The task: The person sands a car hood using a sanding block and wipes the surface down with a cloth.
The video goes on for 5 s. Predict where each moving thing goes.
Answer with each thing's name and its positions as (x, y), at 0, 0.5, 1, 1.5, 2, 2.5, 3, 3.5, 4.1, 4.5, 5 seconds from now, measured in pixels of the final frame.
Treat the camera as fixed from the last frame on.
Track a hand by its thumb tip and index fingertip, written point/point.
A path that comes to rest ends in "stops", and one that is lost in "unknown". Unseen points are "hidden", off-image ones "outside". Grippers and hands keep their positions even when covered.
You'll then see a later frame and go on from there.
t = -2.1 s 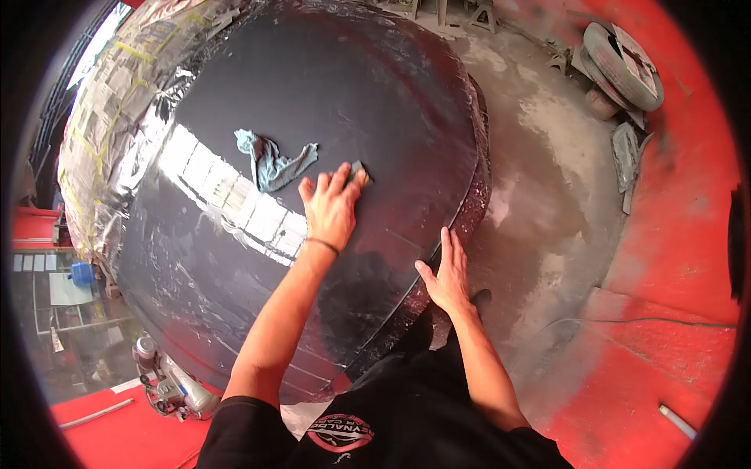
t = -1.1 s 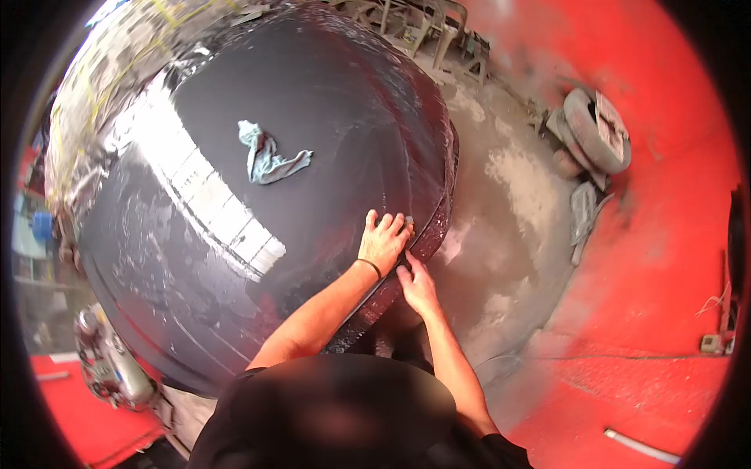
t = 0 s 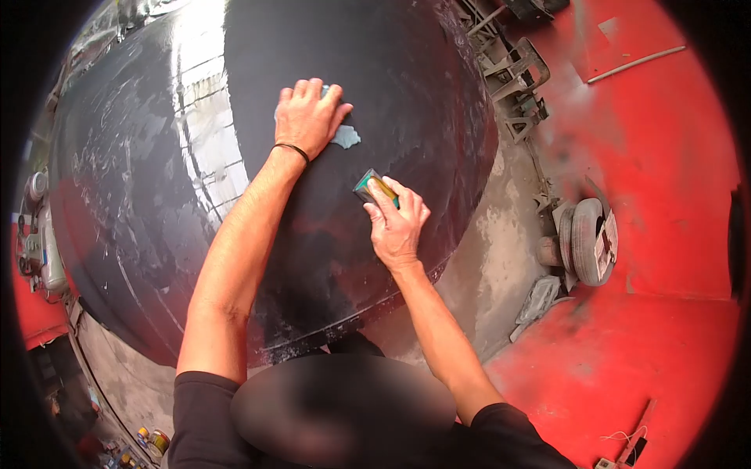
sanding block with gray sandpaper: (377, 191) (399, 129) (436, 94) (363, 99) (293, 136) (287, 201) (341, 229) (293, 223) (255, 292) (225, 192) (271, 253)
light blue cloth: (337, 124) (412, 89) (190, 93) (196, 89) (198, 90) (198, 88) (196, 87) hidden hidden hidden (197, 82)
left hand: (351, 107)/(336, 93) (421, 61)/(403, 64) (190, 86)/(173, 63) (192, 85)/(174, 66) (193, 85)/(174, 66) (193, 84)/(174, 65) (192, 84)/(171, 64) (187, 89)/(171, 68) (177, 98)/(170, 89) (176, 94)/(167, 82) (195, 82)/(173, 62)
right hand: (372, 202)/(376, 177) (396, 144)/(399, 126) (426, 103)/(436, 92) (355, 114)/(362, 98) (291, 159)/(293, 139) (289, 209)/(292, 189) (332, 239)/(341, 219) (284, 240)/(285, 219) (262, 294)/(244, 283) (229, 215)/(219, 199) (270, 269)/(276, 250)

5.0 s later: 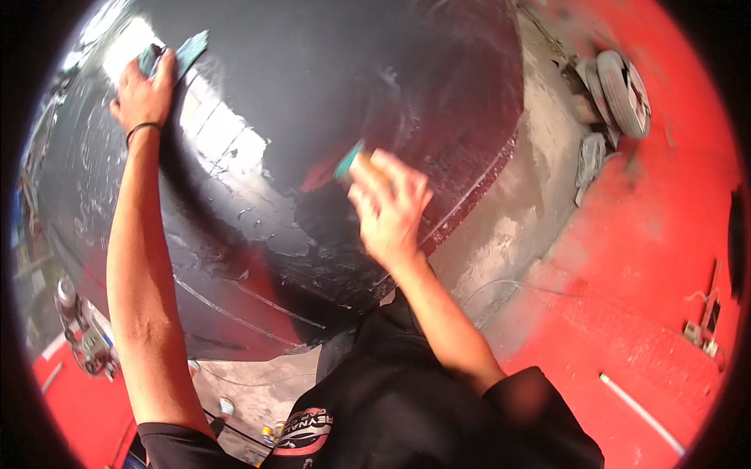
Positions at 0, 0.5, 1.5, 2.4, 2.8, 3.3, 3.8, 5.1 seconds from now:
sanding block with gray sandpaper: (357, 165) (404, 209) (459, 201) (493, 164) (519, 129) (521, 113) hidden (570, 73)
light blue cloth: (171, 57) (207, 91) (227, 118) (228, 117) (229, 117) (222, 118) (259, 137) (461, 44)
left hand: (171, 54)/(133, 58) (229, 99)/(176, 76) (248, 117)/(194, 93) (243, 121)/(196, 94) (238, 120)/(199, 94) (230, 120)/(197, 95) (272, 134)/(232, 149) (461, 42)/(447, 48)
right hand: (361, 185)/(363, 158) (402, 214)/(417, 189) (439, 214)/(457, 203) (480, 170)/(496, 164) (507, 136)/(517, 129) (517, 124)/(525, 113) (546, 277)/(548, 272) (568, 72)/(567, 73)

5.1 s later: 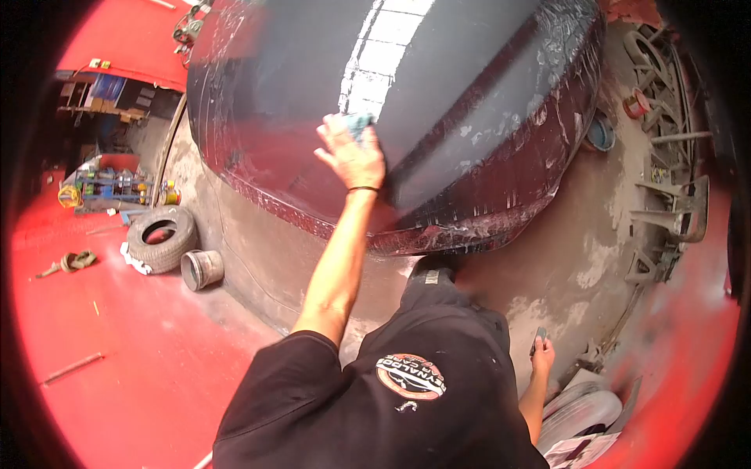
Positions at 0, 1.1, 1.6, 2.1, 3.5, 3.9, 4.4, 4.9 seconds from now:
sanding block with gray sandpaper: (539, 340) hidden (607, 217) (606, 276) (470, 133) (426, 104) (407, 70) (368, 77)
light blue cloth: (356, 124) (490, 148) (389, 163) (338, 113) (511, 74) stops
left hand: (369, 128)/(335, 115) (512, 160)/(483, 138) (397, 173)/(366, 164) (346, 115)/(316, 114) (328, 153)/(305, 147) (333, 157)/(308, 152) stops
right hand: (537, 336)/(537, 336) (596, 321)/(597, 323) (606, 222)/(605, 221) (603, 273)/(603, 273) (474, 149)/(463, 126) (429, 115)/(415, 96) (413, 86)/(396, 70) (390, 79)/(367, 83)

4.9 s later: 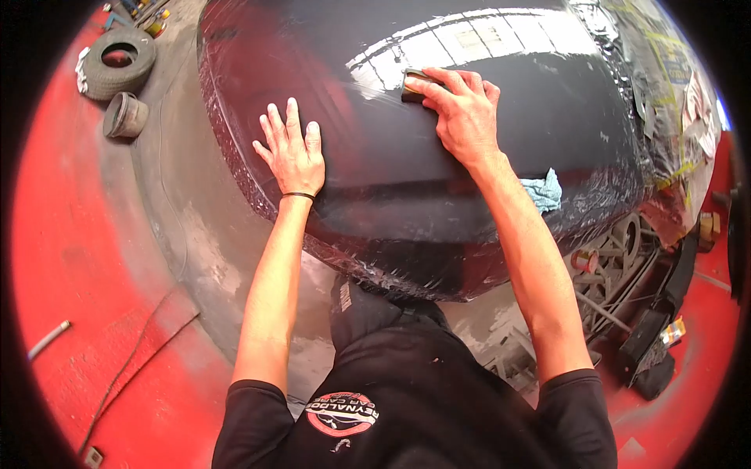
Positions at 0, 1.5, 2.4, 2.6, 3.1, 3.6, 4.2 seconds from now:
sanding block with gray sandpaper: (420, 87) (349, 96) (371, 160) (406, 168) (417, 180) (390, 180) (327, 178)
left hand: (315, 125)/(290, 99) (300, 126)/(289, 104) (283, 167)/(255, 169) (281, 169)/(255, 170) (280, 170)/(256, 171) (277, 172)/(255, 171) (267, 182)/(255, 173)
right hand: (437, 108)/(415, 92) (386, 103)/(347, 105) (414, 143)/(374, 161) (440, 150)/(398, 169) (443, 164)/(402, 185) (407, 162)/(376, 180) (358, 156)/(325, 180)

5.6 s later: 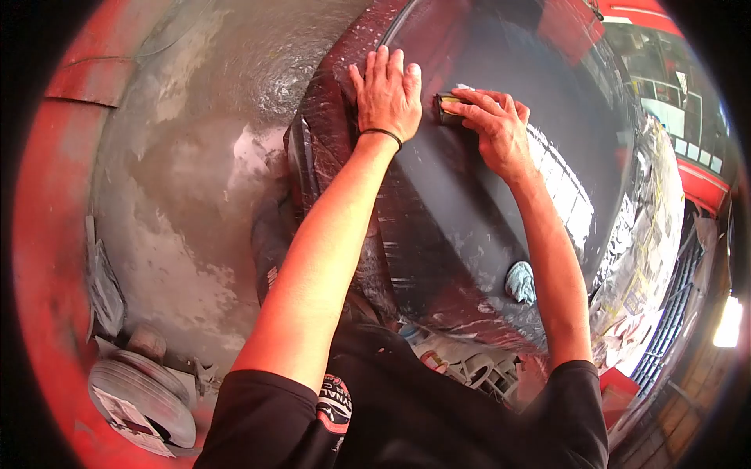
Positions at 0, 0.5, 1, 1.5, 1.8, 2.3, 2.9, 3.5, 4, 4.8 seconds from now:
sanding block with gray sandpaper: (449, 109) (442, 114) (468, 145) (474, 167) (486, 120) (520, 116) (511, 211) (544, 141) (482, 265) (501, 162)
left hand: (416, 70)/(398, 51) (422, 70)/(400, 55) (414, 64)/(394, 49) (412, 67)/(396, 53) (412, 68)/(398, 52) (417, 69)/(398, 52) (417, 68)/(399, 52) (420, 70)/(400, 52) (477, 247)/(473, 222) (492, 173)/(513, 162)
right hand: (479, 126)/(451, 110) (474, 139)/(449, 118) (495, 158)/(468, 143) (497, 180)/(469, 164) (505, 147)/(487, 124) (525, 147)/(514, 122) (521, 217)/(509, 200) (546, 160)/(547, 139) (503, 280)/(484, 259) (545, 302)/(546, 303)

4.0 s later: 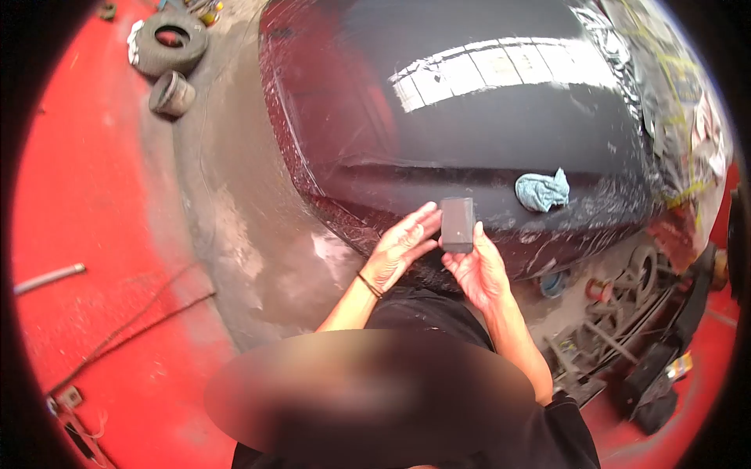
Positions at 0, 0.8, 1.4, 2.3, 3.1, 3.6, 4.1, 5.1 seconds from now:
sanding block with gray sandpaper: (456, 225) (409, 146) (369, 94) (347, 86) (379, 30) (405, 33) (407, 46) (406, 45)
left hand: (421, 228)/(428, 203) (413, 157)/(415, 136) (376, 104)/(371, 87) (351, 92)/(346, 75) (388, 44)/(390, 34) (407, 44)/(410, 32) (404, 56)/(408, 41) (406, 55)/(410, 41)
right hand: (482, 222)/(458, 218) (583, 186)/(587, 184) (580, 185)/(584, 179) (577, 187)/(583, 179) (585, 197)/(592, 188) (452, 341)/(447, 349) (561, 440)/(501, 438) (572, 419)/(504, 447)

